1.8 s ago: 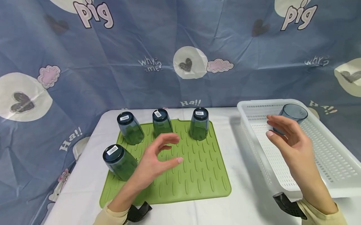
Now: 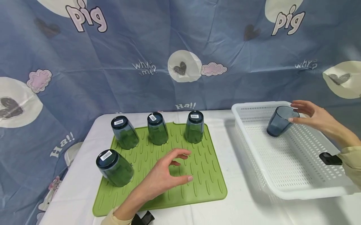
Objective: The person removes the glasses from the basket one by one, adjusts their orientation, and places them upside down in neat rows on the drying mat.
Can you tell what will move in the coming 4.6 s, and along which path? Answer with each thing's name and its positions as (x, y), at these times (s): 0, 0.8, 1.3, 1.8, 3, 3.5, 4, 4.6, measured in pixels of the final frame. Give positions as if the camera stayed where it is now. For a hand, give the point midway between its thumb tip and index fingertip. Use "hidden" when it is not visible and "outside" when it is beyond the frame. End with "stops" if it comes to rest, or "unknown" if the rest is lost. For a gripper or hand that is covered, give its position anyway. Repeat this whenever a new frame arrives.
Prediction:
translucent blue glass: (281, 121) (279, 123) (277, 123) (280, 119) (284, 121) (276, 127) (265, 130) (243, 134)
left hand: (189, 165) (187, 164) (186, 163) (185, 162) (183, 160) (181, 160) (180, 158) (178, 157)
right hand: (287, 110) (278, 115) (278, 115) (282, 111) (293, 112) (295, 119) (284, 124) (262, 128)

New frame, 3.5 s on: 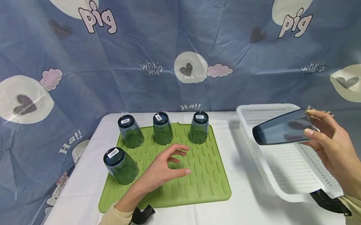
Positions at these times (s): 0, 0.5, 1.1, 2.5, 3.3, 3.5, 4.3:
translucent blue glass: (283, 128) (271, 130) (250, 134) (215, 153) (206, 159) (206, 160) (202, 158)
right hand: (301, 122) (290, 125) (267, 130) (230, 148) (220, 154) (221, 155) (216, 156)

